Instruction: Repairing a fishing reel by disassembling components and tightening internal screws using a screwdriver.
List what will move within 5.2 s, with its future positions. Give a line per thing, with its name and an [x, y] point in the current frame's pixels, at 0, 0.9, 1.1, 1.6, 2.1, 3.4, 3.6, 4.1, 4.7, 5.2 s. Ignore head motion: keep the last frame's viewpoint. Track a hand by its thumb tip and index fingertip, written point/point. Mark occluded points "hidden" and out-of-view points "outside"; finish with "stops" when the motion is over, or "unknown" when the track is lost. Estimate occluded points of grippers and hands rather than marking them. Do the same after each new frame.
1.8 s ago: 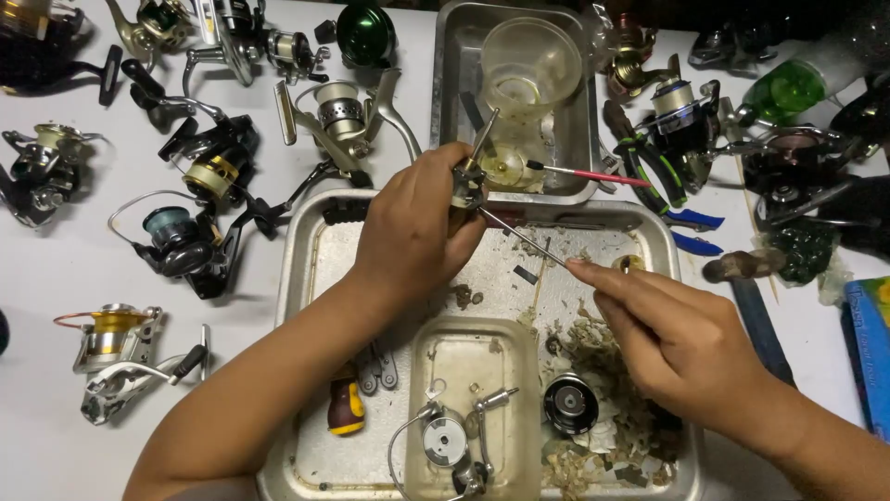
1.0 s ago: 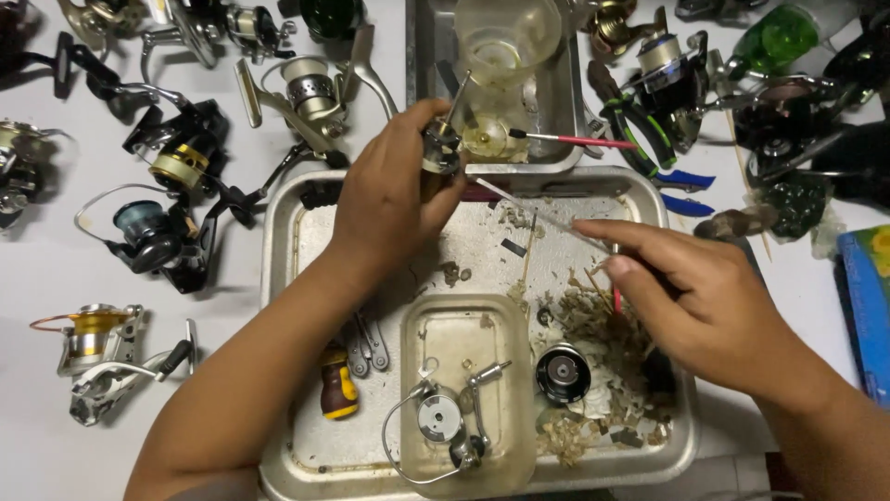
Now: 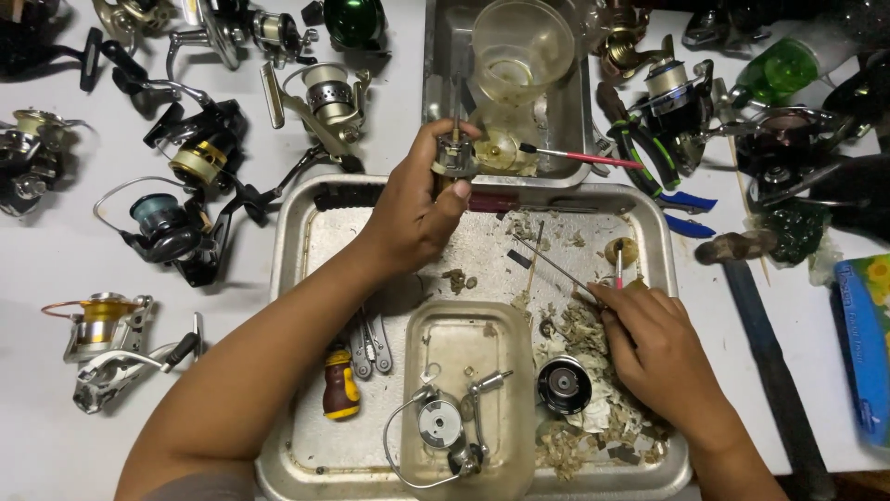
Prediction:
fishing reel body with shaft: [455, 157] [460, 162] [460, 162] [459, 164] [462, 166] [512, 226] [515, 226] [512, 212] [520, 215] [518, 218]
left hand: [466, 182]/[478, 142] [456, 176]/[479, 143] [460, 174]/[479, 142] [478, 199]/[477, 148] [483, 207]/[481, 150] [521, 254]/[538, 184] [520, 253]/[540, 186] [513, 234]/[528, 174] [530, 237]/[530, 170] [531, 235]/[529, 171]
right hand: [610, 322]/[592, 288] [612, 320]/[595, 288] [609, 319]/[594, 287] [608, 319]/[594, 288] [600, 325]/[589, 290] [507, 275]/[530, 212] [509, 275]/[532, 214] [533, 248]/[540, 211] [537, 234]/[542, 228] [536, 234]/[543, 229]

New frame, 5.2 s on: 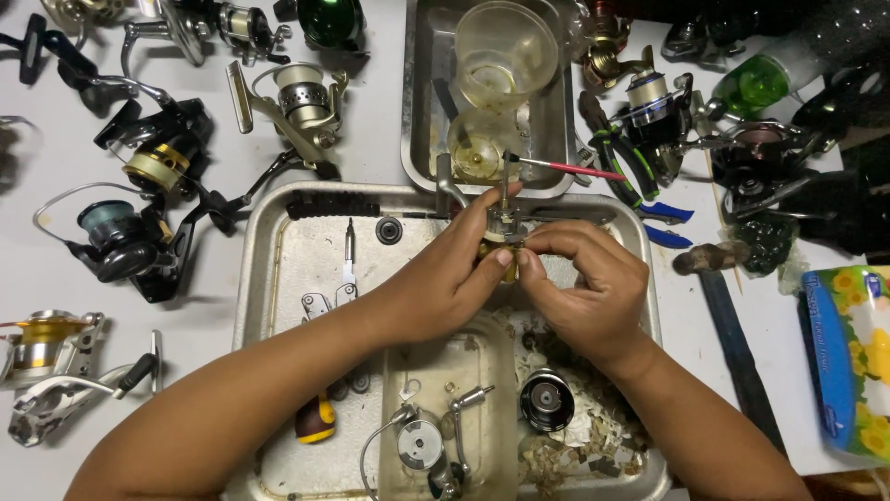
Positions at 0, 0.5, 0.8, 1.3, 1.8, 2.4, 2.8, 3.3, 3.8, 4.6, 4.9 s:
fishing reel body with shaft: [502, 234] [501, 233] [501, 237] [505, 246] [508, 255] [512, 258] [513, 257] [509, 250] [497, 252] stops
left hand: [515, 253]/[513, 184] [510, 255]/[514, 186] [510, 257]/[517, 191] [512, 276]/[524, 190] [509, 286]/[529, 201] [512, 292]/[536, 214] [512, 291]/[536, 214] [510, 279]/[539, 224] [487, 273]/[541, 220] [483, 278]/[529, 186] [482, 266]/[520, 175]
right hand: [520, 250]/[527, 245] [517, 255]/[521, 226] [516, 255]/[517, 225] [519, 267]/[523, 244] [524, 275]/[539, 252] [528, 284]/[563, 247] [531, 283]/[567, 249] [526, 278]/[561, 246] [515, 280]/[544, 255] [511, 285]/[542, 255] [509, 278]/[537, 239]

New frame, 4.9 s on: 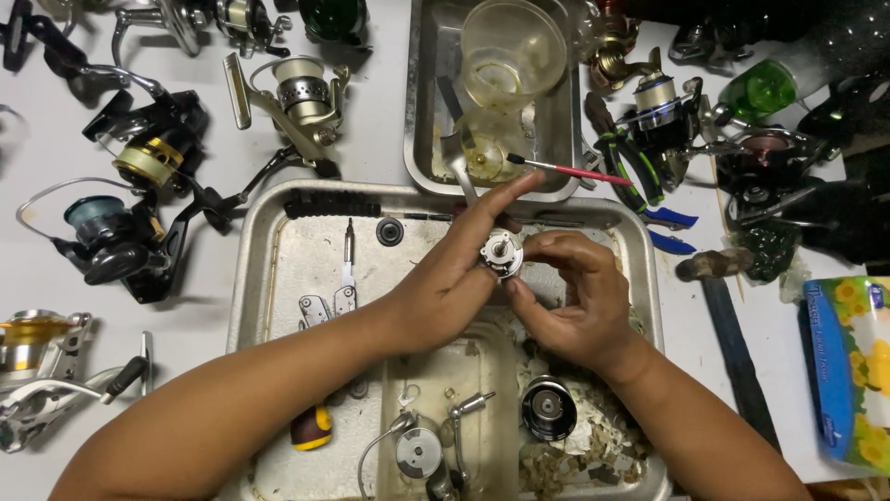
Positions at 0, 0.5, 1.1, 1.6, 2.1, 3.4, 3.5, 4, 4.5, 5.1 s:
fishing reel body with shaft: [501, 253] [497, 247] [502, 239] stops
left hand: [488, 273]/[531, 181] [491, 264]/[524, 169] [502, 257]/[517, 215] [512, 251]/[511, 204] [512, 250]/[511, 209] [514, 257]/[513, 211] stops
right hand: [514, 285]/[545, 247] [511, 277]/[537, 232] [517, 267]/[541, 227] [524, 248]/[535, 237] [526, 251]/[531, 245] [526, 255]/[535, 247] [526, 256]/[534, 248] [532, 252]/[537, 249] [529, 256]/[536, 248] [523, 262]/[532, 252]

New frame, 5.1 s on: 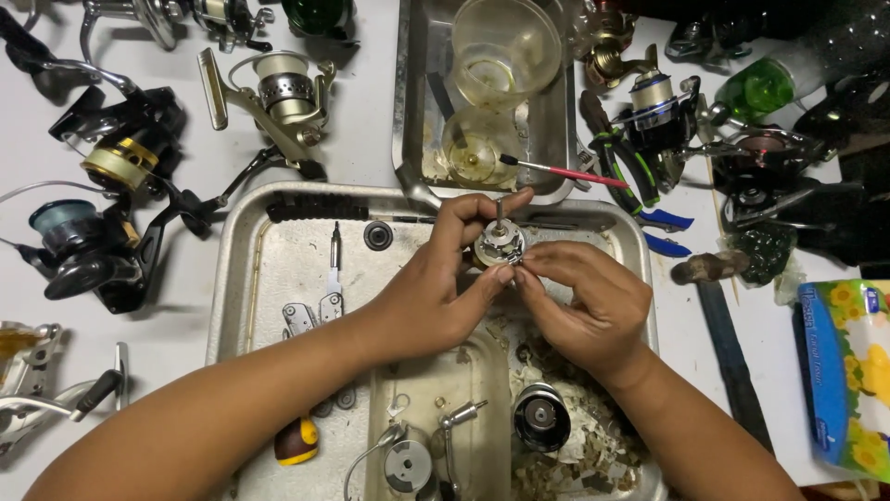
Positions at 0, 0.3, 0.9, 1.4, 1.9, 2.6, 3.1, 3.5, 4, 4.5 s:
fishing reel body with shaft: [499, 244] [500, 242] [498, 245] [495, 249] [493, 251] [493, 251] [493, 250] [499, 244] [498, 244] [448, 182]
left hand: [513, 270]/[507, 215] [513, 268]/[508, 217] [501, 258]/[507, 215] [507, 263]/[505, 226] [507, 266]/[506, 231] [506, 264]/[507, 232] [505, 263]/[507, 230] [511, 271]/[524, 216] [512, 267]/[520, 211] [448, 186]/[469, 149]
right hand: [517, 271]/[526, 261] [523, 265]/[536, 250] [524, 260]/[527, 257] [520, 270]/[524, 264] [518, 269]/[521, 267] [517, 268]/[520, 267] [516, 270]/[520, 266] [516, 267]/[527, 258] [513, 268]/[523, 263] [523, 254]/[520, 242]

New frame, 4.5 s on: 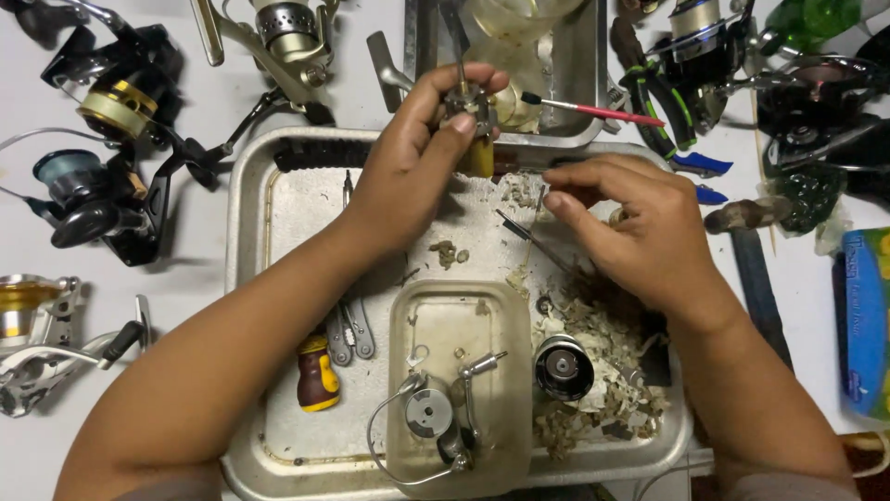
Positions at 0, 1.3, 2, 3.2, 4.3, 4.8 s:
fishing reel body with shaft: [469, 114] [452, 126] [482, 150] [452, 126] [459, 141] [464, 138]
left hand: [468, 118]/[491, 75] [472, 129]/[488, 95] [503, 168]/[517, 127] [474, 138]/[479, 80] [489, 159]/[489, 94] [484, 159]/[488, 98]
right hand: [549, 196]/[546, 183] [433, 337]/[445, 344] [562, 154]/[584, 156] [500, 214]/[500, 218] [491, 139]/[491, 134] [492, 140]/[495, 137]

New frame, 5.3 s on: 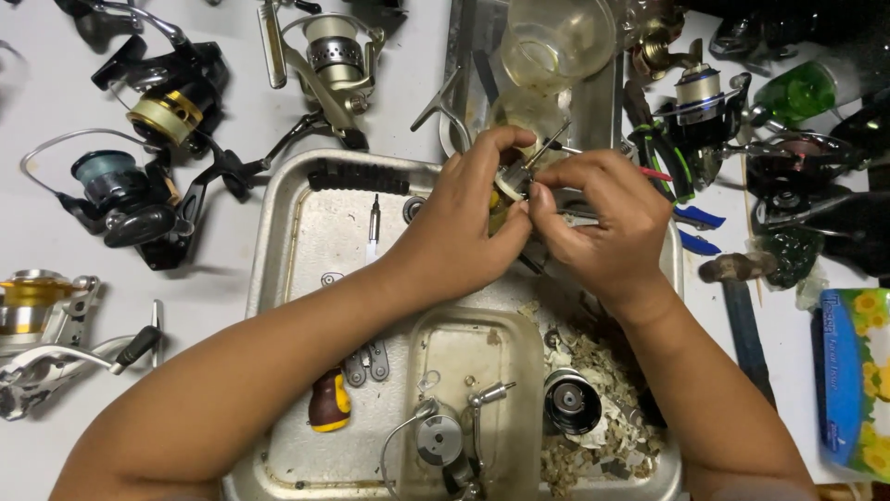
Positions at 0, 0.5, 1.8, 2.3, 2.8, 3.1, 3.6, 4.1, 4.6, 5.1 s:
left hand: [523, 210]/[532, 144] [519, 216]/[535, 145] [524, 215]/[537, 148] [532, 201]/[529, 128] [509, 189]/[514, 129] [509, 195]/[514, 132] [507, 201]/[518, 134] [511, 203]/[523, 133] [511, 208]/[533, 137] [507, 215]/[530, 139]
right hand: [543, 178]/[542, 182] [545, 180]/[546, 185] [549, 181]/[553, 187] [565, 176]/[569, 157] [512, 208]/[542, 178] [524, 203]/[549, 176] [532, 201]/[545, 190] [540, 209]/[546, 190] [532, 215]/[547, 200] [528, 226]/[547, 211]

